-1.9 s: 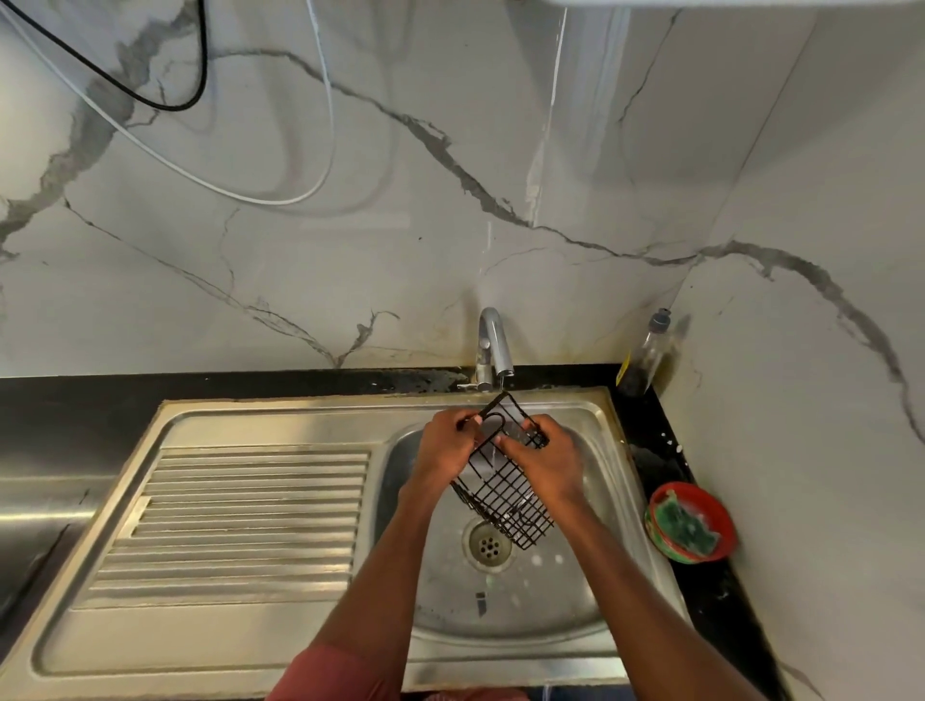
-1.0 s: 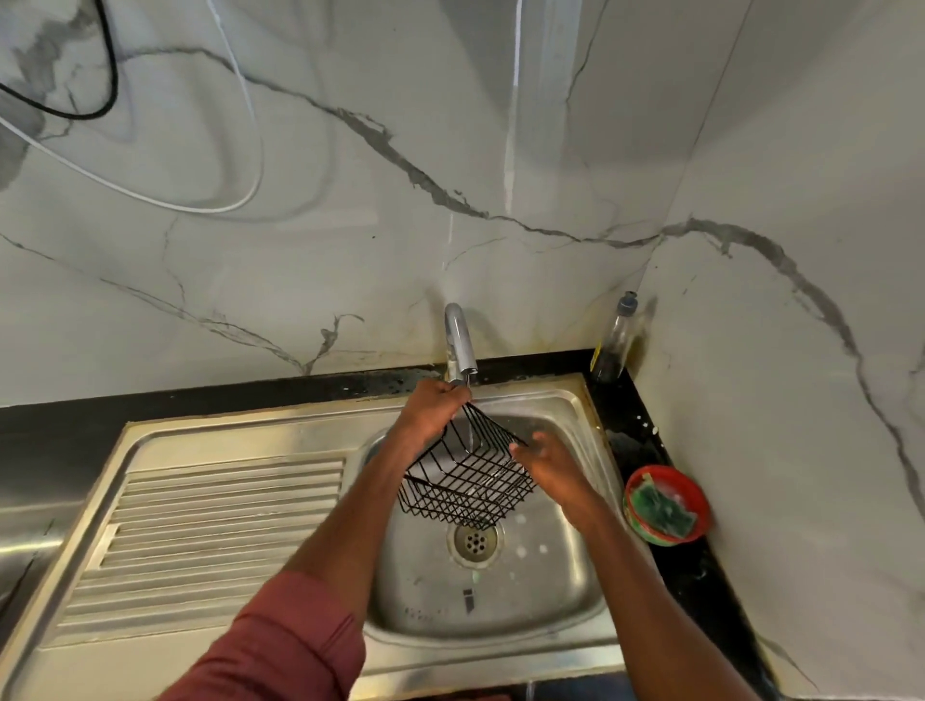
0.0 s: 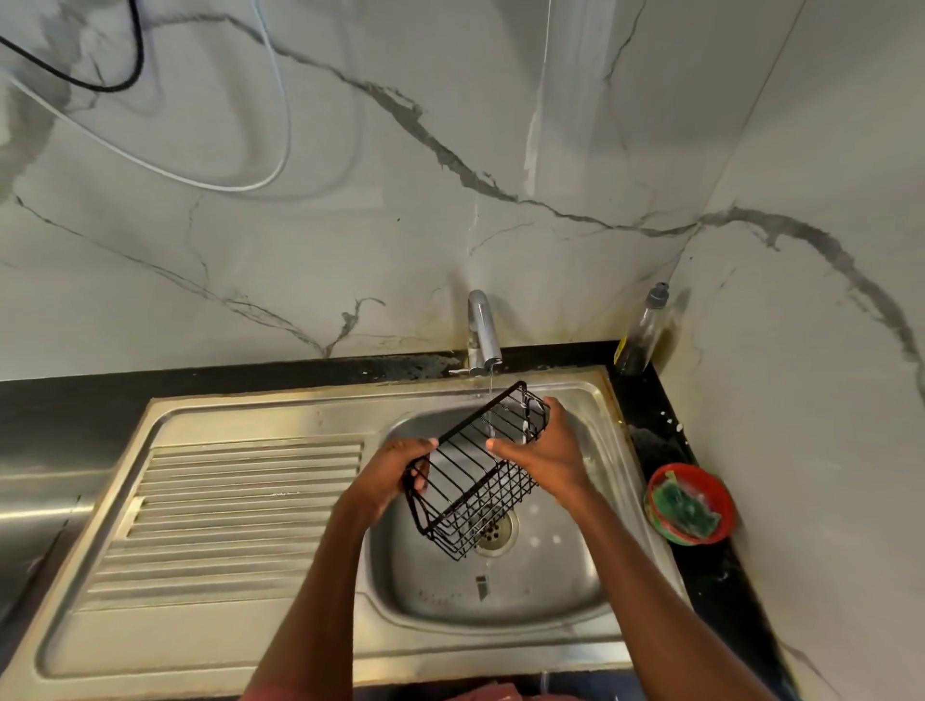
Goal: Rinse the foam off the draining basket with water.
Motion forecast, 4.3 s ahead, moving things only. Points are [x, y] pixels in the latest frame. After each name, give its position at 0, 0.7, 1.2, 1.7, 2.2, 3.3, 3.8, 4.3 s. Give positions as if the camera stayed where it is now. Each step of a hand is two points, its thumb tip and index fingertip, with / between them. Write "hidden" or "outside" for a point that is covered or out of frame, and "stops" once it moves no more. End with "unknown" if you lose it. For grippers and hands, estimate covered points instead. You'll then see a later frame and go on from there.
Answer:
black wire draining basket: [474, 471] [460, 496] [467, 496] [485, 501] [490, 495] [495, 497] [520, 498] [501, 494]
left hand: [437, 443]/[425, 467] [453, 423]/[465, 446] [458, 425]/[472, 449] [460, 419]/[480, 437] [450, 413]/[469, 429] [460, 418]/[478, 432] [485, 433]/[499, 435] [480, 427]/[490, 431]
right hand: [482, 441]/[540, 395] [461, 498]/[495, 400] [479, 462]/[510, 423] [498, 432]/[497, 423] [494, 416]/[495, 414] [497, 456]/[513, 425] [522, 455]/[541, 426] [508, 441]/[524, 425]

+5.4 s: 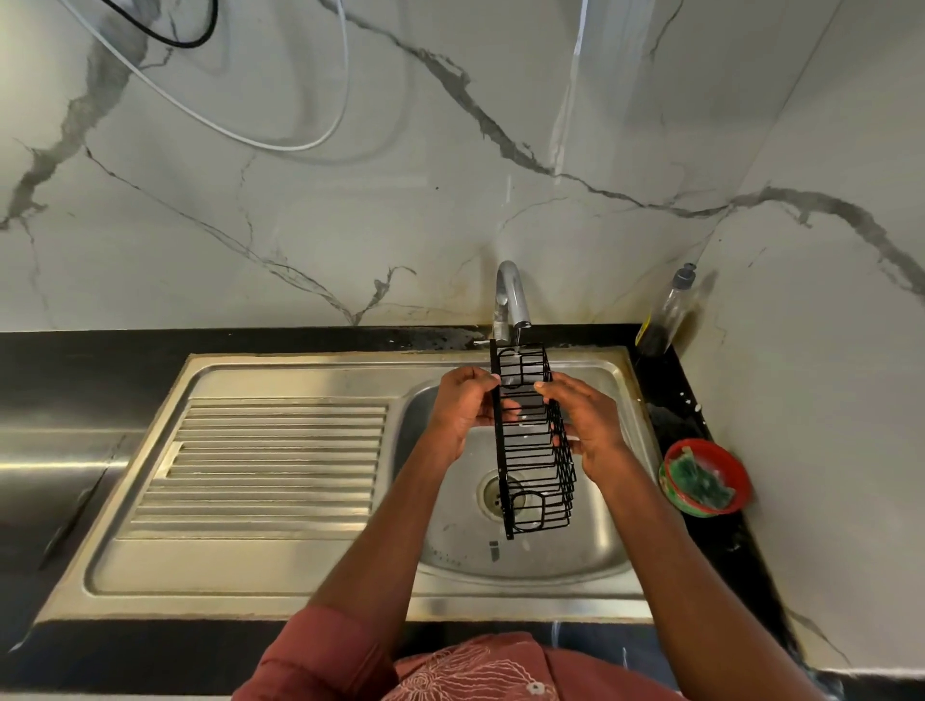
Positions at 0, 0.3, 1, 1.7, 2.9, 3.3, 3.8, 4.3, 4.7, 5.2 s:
black wire draining basket: [530, 439] [551, 442] [526, 418] [537, 432] [530, 440] [520, 415] [513, 424] [500, 411] [502, 408] [507, 402]
left hand: [497, 380]/[500, 383] [519, 387]/[523, 388] [499, 375]/[509, 367] [500, 366]/[504, 371] [520, 326]/[504, 346] [519, 359]/[491, 345] [525, 413]/[496, 372] [517, 419]/[491, 366] [523, 408]/[493, 356] [510, 427]/[477, 386]
right hand: [535, 383]/[546, 373] [557, 388]/[570, 377] [527, 365]/[538, 362] [540, 373]/[547, 371] [517, 392]/[534, 372] [529, 378]/[534, 358] [559, 357]/[553, 373] [536, 368]/[530, 375] [542, 363]/[542, 365] [535, 367]/[544, 360]

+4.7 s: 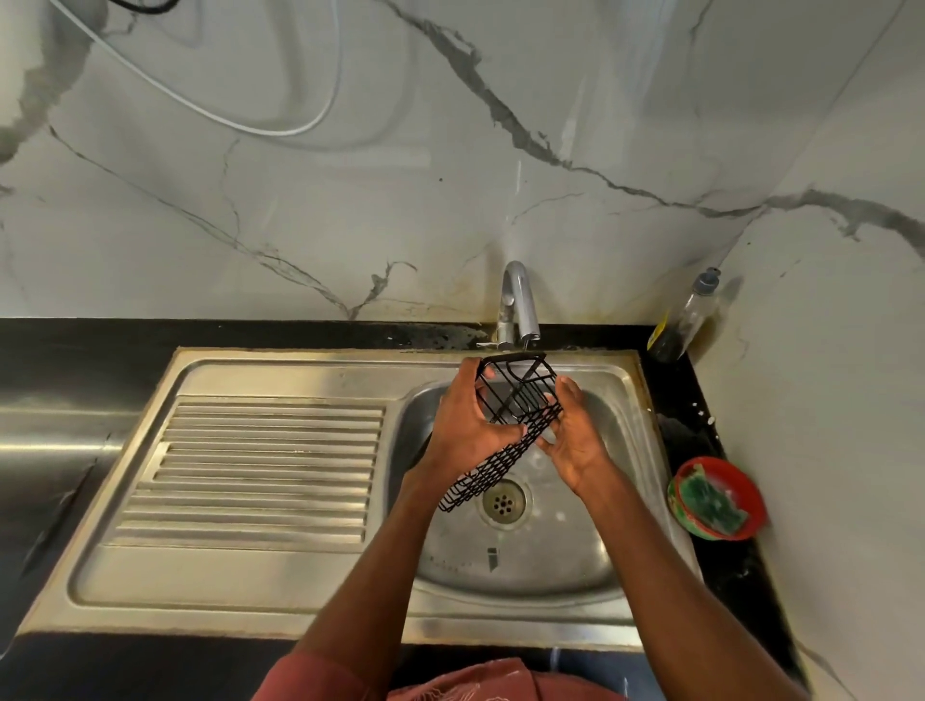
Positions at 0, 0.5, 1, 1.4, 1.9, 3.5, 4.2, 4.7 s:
black wire draining basket: [506, 425] [512, 419] [535, 406] [517, 400] [522, 427] [549, 447] [543, 430] [566, 412]
left hand: [529, 428]/[498, 370] [514, 447]/[479, 401] [532, 454]/[494, 395] [508, 447]/[476, 389] [519, 452]/[485, 383] [507, 411]/[521, 433] [491, 434]/[514, 450] [490, 442]/[510, 452]
right hand: [551, 377]/[549, 376] [543, 383]/[553, 373] [556, 396]/[579, 372] [537, 389]/[564, 363] [552, 403]/[570, 387] [563, 383]/[562, 395] [540, 394]/[590, 372] [551, 403]/[617, 368]

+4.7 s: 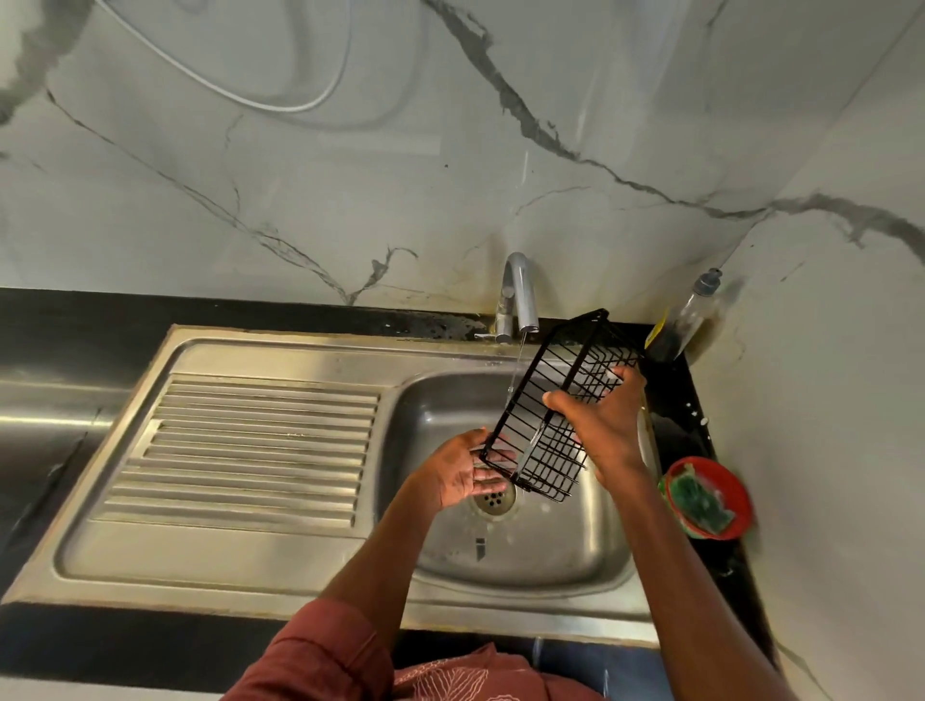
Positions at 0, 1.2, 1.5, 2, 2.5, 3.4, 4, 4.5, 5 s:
black wire draining basket: [562, 406] [586, 360] [609, 346] [583, 379] [572, 373] [507, 410] [485, 428] [508, 420] [479, 421]
left hand: [485, 433]/[504, 444] [513, 416]/[525, 412] [534, 408]/[538, 384] [508, 372]/[516, 378] [501, 408]/[497, 383] [431, 422]/[427, 411] [405, 446]/[409, 431] [422, 419]/[431, 413] [394, 420]/[399, 414]
right hand: [547, 395]/[615, 364] [547, 384]/[627, 366] [600, 362]/[653, 372] [614, 428]/[636, 408] [597, 416]/[625, 390] [543, 446]/[548, 423] [560, 424]/[558, 410] [584, 405]/[577, 401] [558, 383]/[553, 385]

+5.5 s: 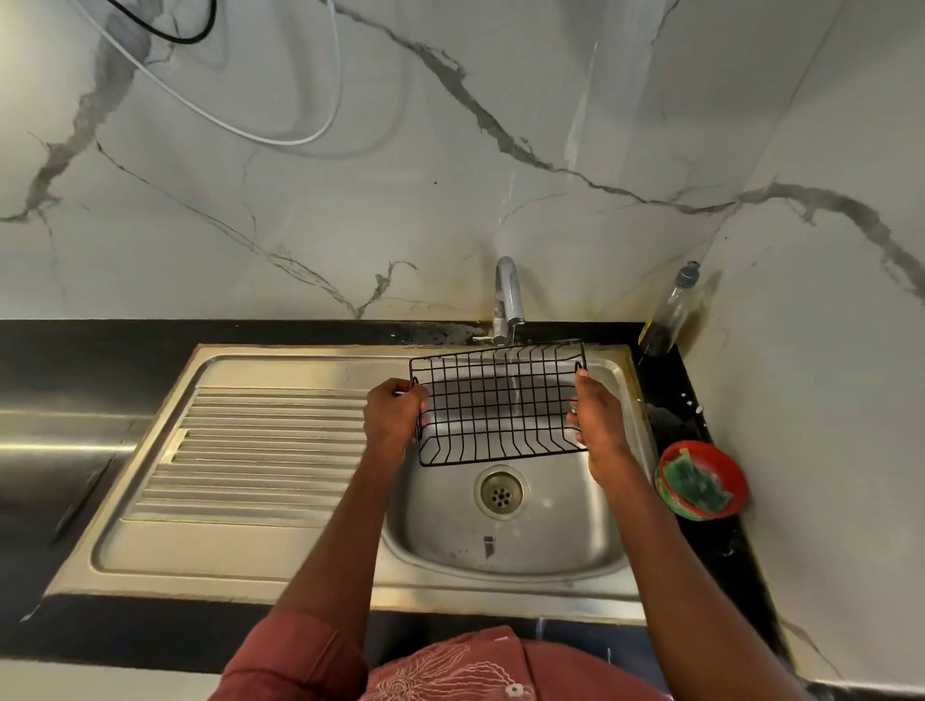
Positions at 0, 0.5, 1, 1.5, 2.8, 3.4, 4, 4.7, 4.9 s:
black wire draining basket: [500, 403] [505, 400] [551, 384] [495, 381] [466, 401] [477, 411] [480, 406] [532, 412] [533, 411]
left hand: [425, 393]/[426, 395] [431, 386]/[437, 392] [483, 390]/[487, 373] [419, 359]/[427, 365] [443, 355]/[421, 389] [461, 365]/[442, 395] [466, 368]/[443, 396] [540, 362]/[525, 367] [534, 347]/[541, 353]
right hand: [581, 369]/[569, 385] [581, 372]/[577, 376] [624, 386]/[627, 369] [555, 391]/[554, 379] [480, 363]/[472, 360] [497, 367]/[485, 362] [494, 366]/[484, 359] [552, 425]/[537, 453] [554, 437]/[533, 454]

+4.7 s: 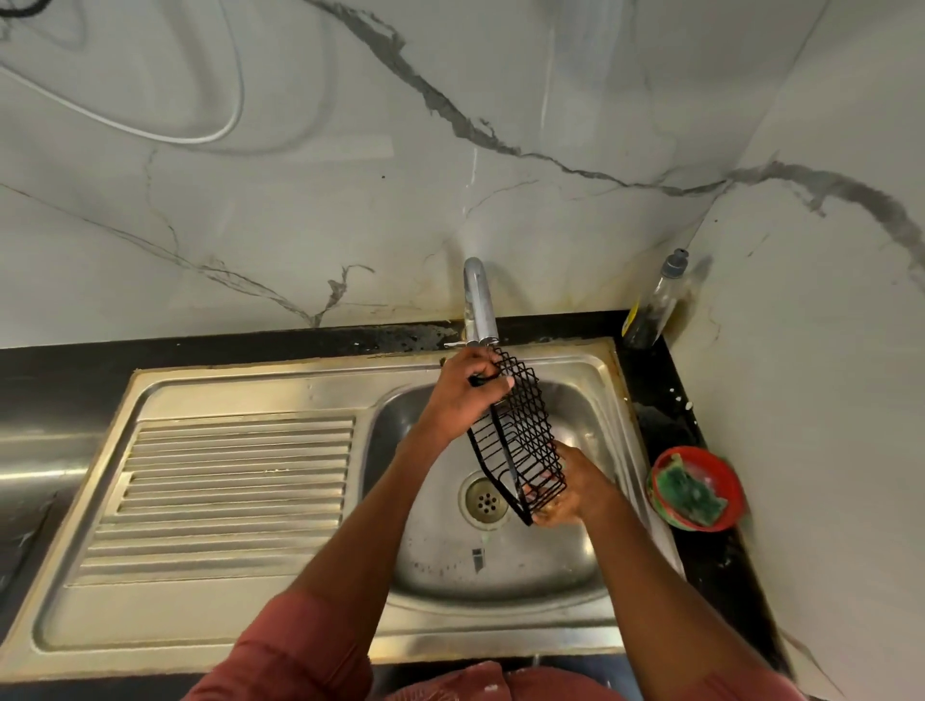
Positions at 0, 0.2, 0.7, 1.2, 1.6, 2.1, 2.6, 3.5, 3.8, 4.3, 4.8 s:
black wire draining basket: [513, 432] [514, 431] [497, 439] [476, 417] [495, 433] [453, 431] [472, 443] [470, 448] [471, 450] [481, 444] [471, 421]
left hand: [518, 380]/[502, 385] [510, 364]/[519, 370] [500, 393]/[439, 373] [437, 430]/[395, 380] [453, 470]/[422, 402] [429, 494]/[406, 448] [432, 374]/[455, 380] [399, 430]/[401, 436] [395, 430]/[392, 437] [400, 411]/[411, 409] [397, 415]/[394, 415]
right hand: [536, 441]/[521, 472] [538, 452]/[517, 471] [530, 468]/[540, 470] [546, 415]/[549, 418] [572, 393]/[565, 398] [456, 398]/[494, 369] [440, 437]/[460, 383] [509, 423]/[537, 409] [502, 417]/[524, 406] [526, 410]/[525, 415] [520, 392]/[540, 391]

